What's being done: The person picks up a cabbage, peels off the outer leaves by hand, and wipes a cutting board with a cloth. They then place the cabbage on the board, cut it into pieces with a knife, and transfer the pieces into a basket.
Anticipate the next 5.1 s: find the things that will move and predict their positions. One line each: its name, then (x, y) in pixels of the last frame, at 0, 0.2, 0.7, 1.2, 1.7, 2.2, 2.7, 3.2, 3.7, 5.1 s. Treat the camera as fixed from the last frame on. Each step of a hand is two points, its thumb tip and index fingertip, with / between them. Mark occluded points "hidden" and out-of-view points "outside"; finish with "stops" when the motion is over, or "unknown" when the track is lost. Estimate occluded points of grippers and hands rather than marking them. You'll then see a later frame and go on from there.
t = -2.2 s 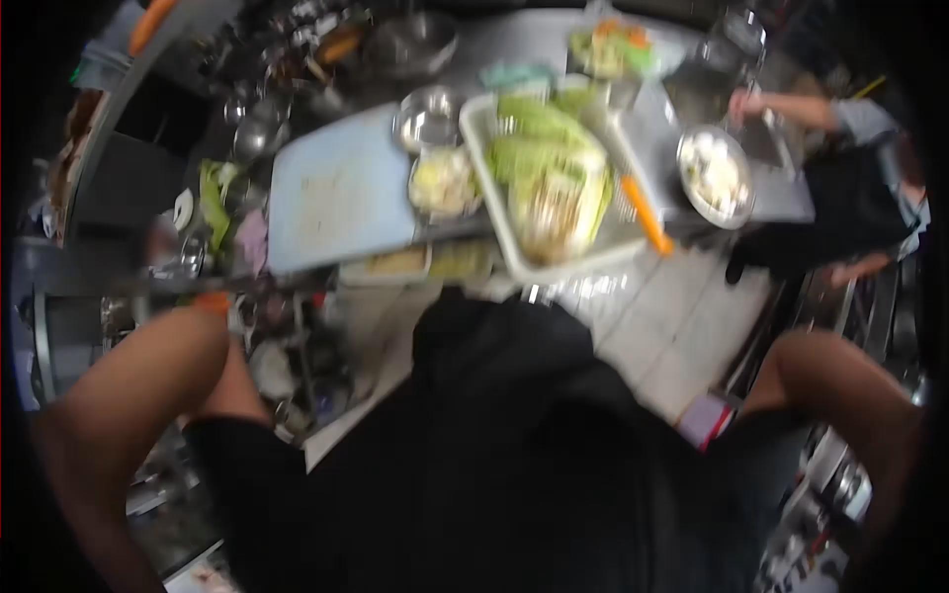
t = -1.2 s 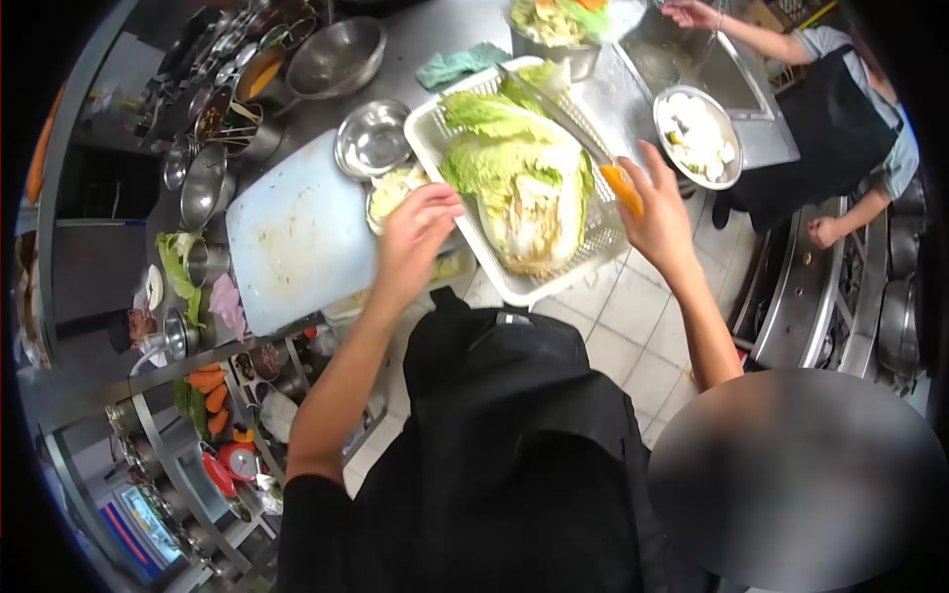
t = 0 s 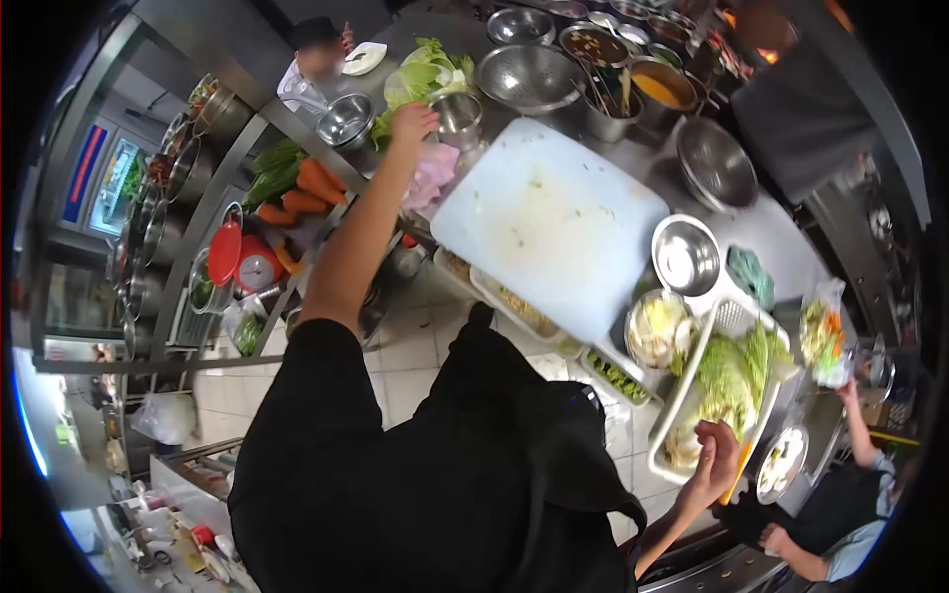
bunch of loose cabbage leaves: (426, 82) (426, 82) (425, 83) (421, 79) (441, 53) (596, 335) (658, 513) (735, 557) (758, 535) (805, 445)
steel bowl of cabbage scraps: (658, 329) (658, 329) (658, 329) (658, 329) (658, 329) (658, 329) (658, 329) (639, 304) (598, 346) (734, 385)
left hand: (438, 124)/(440, 108) (403, 82)/(394, 89) (417, 84)/(381, 99) (412, 68)/(410, 72) (454, 33)/(457, 23) (643, 315)/(665, 285) (611, 305)/(604, 309) (593, 300)/(596, 286) (550, 341)/(545, 309) (685, 390)/(690, 371)
right hand: (710, 437)/(718, 422) (617, 259)/(628, 237) (434, 58)/(458, 47) (408, 61)/(416, 68) (443, 26)/(450, 24) (647, 362)/(648, 344) (691, 556)/(694, 535) (755, 586)/(759, 567) (773, 560)/(774, 544) (840, 452)/(834, 442)

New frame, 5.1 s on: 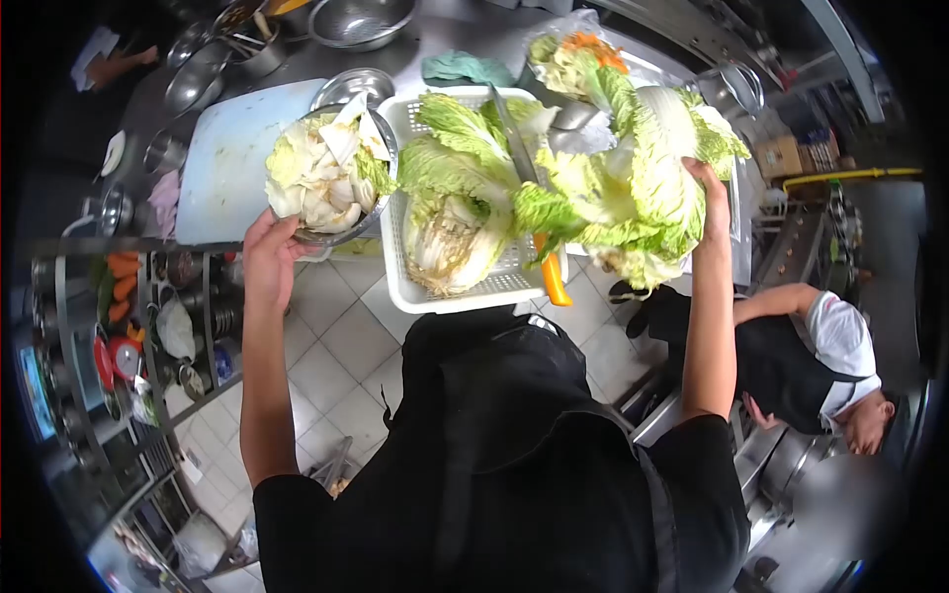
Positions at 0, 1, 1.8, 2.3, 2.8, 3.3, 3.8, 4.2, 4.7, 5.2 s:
knife with orange handle: (531, 193) (531, 193) (531, 193) (531, 193) (535, 194) (540, 194) (528, 230) (280, 245) (216, 222) (173, 234)
bunch of loose cabbage leaves: (638, 185) (616, 128) (604, 155) (604, 155) (604, 155) (604, 155) hidden hidden hidden hidden
steel bowl of cabbage scraps: (331, 172) (584, 137) (576, 134) stops
pink cloth: (163, 205) (163, 205) (163, 205) (163, 205) (163, 205) (163, 205) (171, 191) (165, 204) (168, 206) (181, 176)
left hand: (289, 215)/(299, 195) (564, 156)/(558, 158) (632, 259)/(629, 255) (493, 425)/(513, 391) (219, 363)/(219, 348) (186, 309)/(189, 299) (173, 210)/(167, 183) (160, 206)/(157, 195) (169, 210)/(165, 206) (184, 183)/(177, 177)
right hand: (693, 164)/(677, 158) (623, 139)/(609, 141) (665, 162)/(659, 166) (642, 195)/(620, 147) (308, 208)/(297, 194) (545, 250)/(545, 215) (498, 283)/(535, 254) (261, 276)/(288, 255) (206, 252)/(217, 224) (171, 253)/(174, 220)

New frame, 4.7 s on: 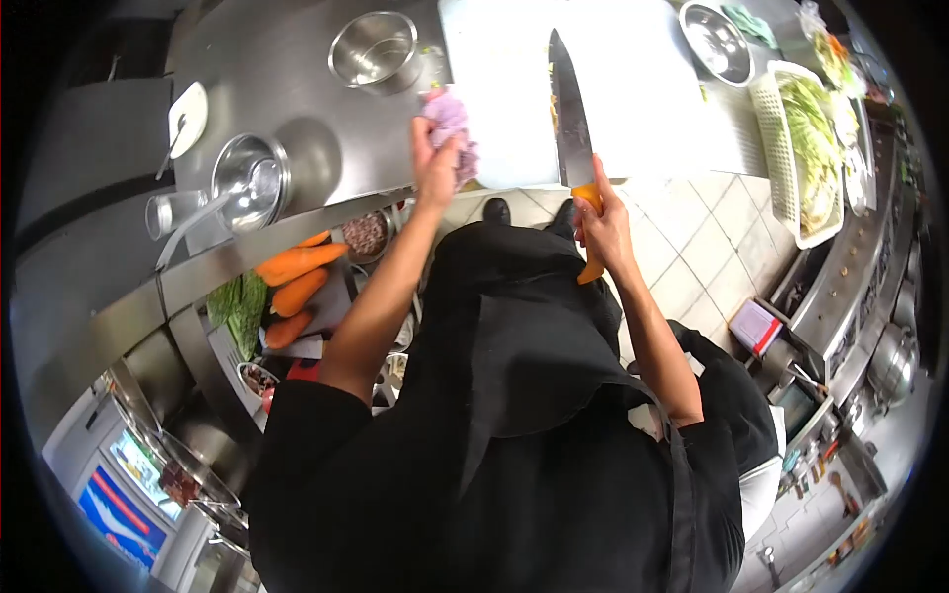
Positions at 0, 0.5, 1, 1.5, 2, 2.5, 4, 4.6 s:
knife with orange handle: (575, 153) (503, 176) (628, 149) (486, 160) (637, 146) (477, 131) (660, 120) (524, 120)
pink cloth: (448, 130) (451, 82) (432, 65) (459, 78) (432, 52) (450, 60) (440, 45) (437, 22)
left hand: (462, 136)/(444, 131) (469, 91)/(447, 84) (417, 57)/(415, 38) (470, 92)/(454, 61) (414, 43)/(422, 27) (449, 71)/(446, 46) (442, 37)/(434, 20) (453, 29)/(442, 10)
right hand: (581, 198)/(595, 155) (526, 207)/(528, 151) (626, 191)/(648, 158) (497, 196)/(507, 141) (634, 183)/(654, 152) (488, 169)/(503, 121) (649, 154)/(669, 128) (556, 153)/(557, 104)

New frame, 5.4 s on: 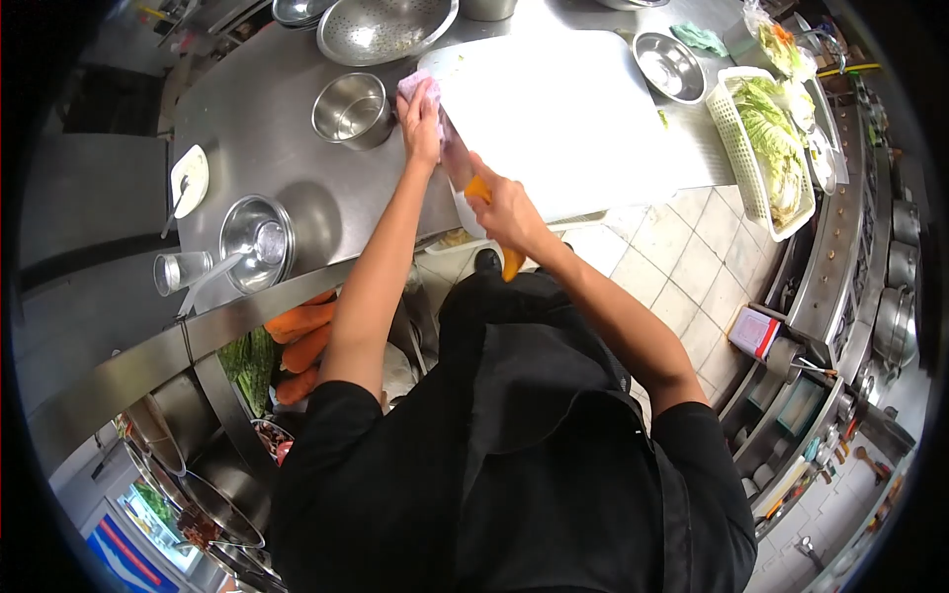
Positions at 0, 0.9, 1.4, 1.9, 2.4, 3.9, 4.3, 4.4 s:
knife with orange handle: (464, 170) (479, 170) (496, 185) (535, 195) (574, 99) (590, 102) stops
pink cloth: (420, 93) (416, 102) (421, 153) stops
small pale cabbage leaf: hidden hidden hidden hidden hidden (512, 186) (585, 264) (640, 321)
left hand: (431, 100)/(428, 83) (415, 103)/(407, 82) (424, 171)/(420, 146) (401, 179)/(392, 159) (440, 272)/(436, 257) (618, 362)/(616, 356) (601, 351)/(598, 345) (612, 345)/(604, 332)
right hand: (477, 193)/(478, 149) (503, 202)/(495, 156) (526, 225)/(519, 183) (569, 239)/(558, 192) (626, 135)/(612, 116) (533, 197)/(536, 181) (612, 269)/(611, 266) (667, 295)/(668, 298)

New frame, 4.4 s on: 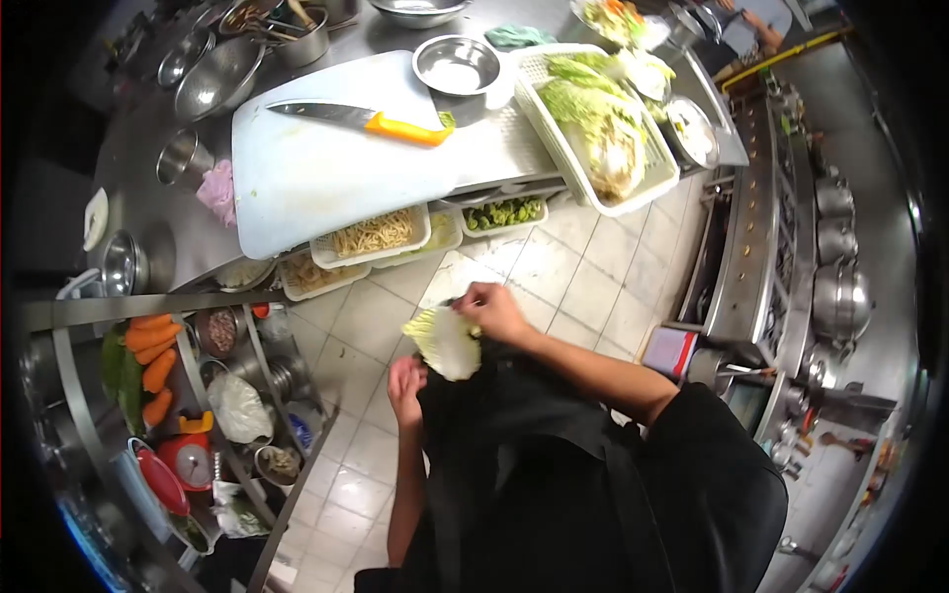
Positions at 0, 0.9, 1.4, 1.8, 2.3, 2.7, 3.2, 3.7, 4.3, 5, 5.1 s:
knife with orange handle: (360, 120) (345, 112) (376, 183) (351, 177) (329, 186) (322, 206) (353, 120) (376, 129) stops
small pale cabbage leaf: (445, 341) (329, 177) (339, 181) (324, 186) (321, 188) (326, 179) (322, 173) (284, 186) (385, 287) hidden hidden
white cabbage stem piece: hidden hidden hidden hidden hidden hidden (257, 251) (262, 306) (404, 427) (492, 387) (522, 341)
left hand: (415, 370)/(410, 357) (308, 198)/(298, 184) (311, 195)/(301, 196) (292, 201)/(291, 197) (283, 208)/(269, 202) (275, 209)/(267, 203) (245, 259)/(233, 252) (249, 313)/(237, 312) (397, 441)/(385, 445) (483, 396)/(467, 395) (511, 351)/(492, 346)
right hand: (464, 305)/(466, 308) (392, 131)/(380, 113) (412, 204)/(408, 193) (380, 198)/(384, 188) (367, 203)/(366, 195) (352, 213)/(355, 206) (379, 142)/(379, 126) (295, 192)/(277, 172) (401, 295)/(373, 280) (498, 337)/(478, 330) (543, 344)/(515, 326)

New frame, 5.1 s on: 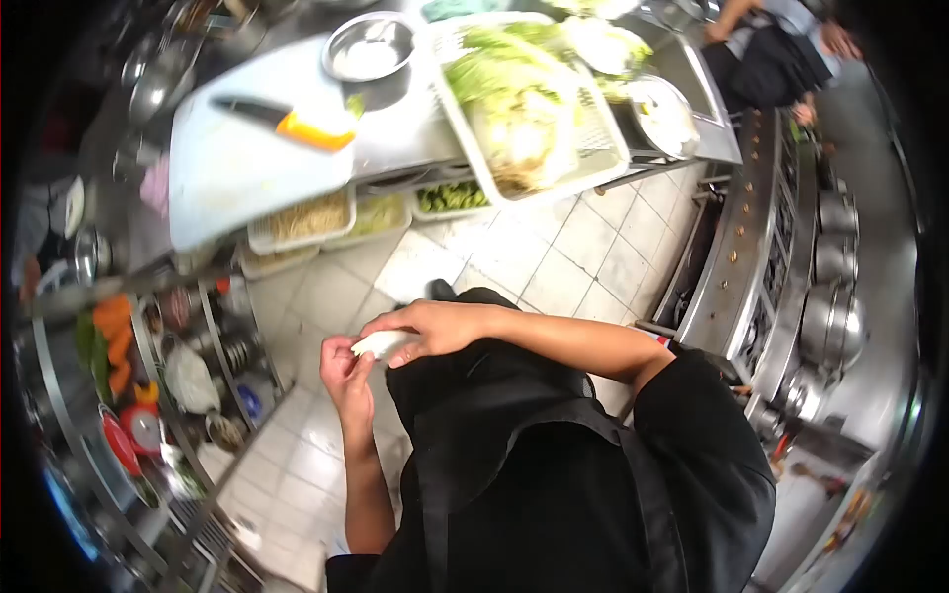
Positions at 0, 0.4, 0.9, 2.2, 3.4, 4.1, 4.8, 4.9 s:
head of napa cabbage: (519, 116) (519, 116) (499, 115) (493, 83) outside (399, 51) (387, 46) (403, 63)
left hand: (372, 352)/(352, 345) (521, 148)/(495, 125) (441, 81)/(448, 102) (436, 94)/(455, 89) (390, 14)/outside (381, 65)/(413, 43) (324, 99)/(357, 54) (351, 95)/(383, 58)
right hand: (398, 351)/(373, 328) (599, 140)/(600, 117) (550, 113)/(550, 107) (588, 80)/(547, 54) (523, 19)/outside (546, 43)/(539, 39) (513, 32)/(482, 15) (506, 48)/(497, 26)

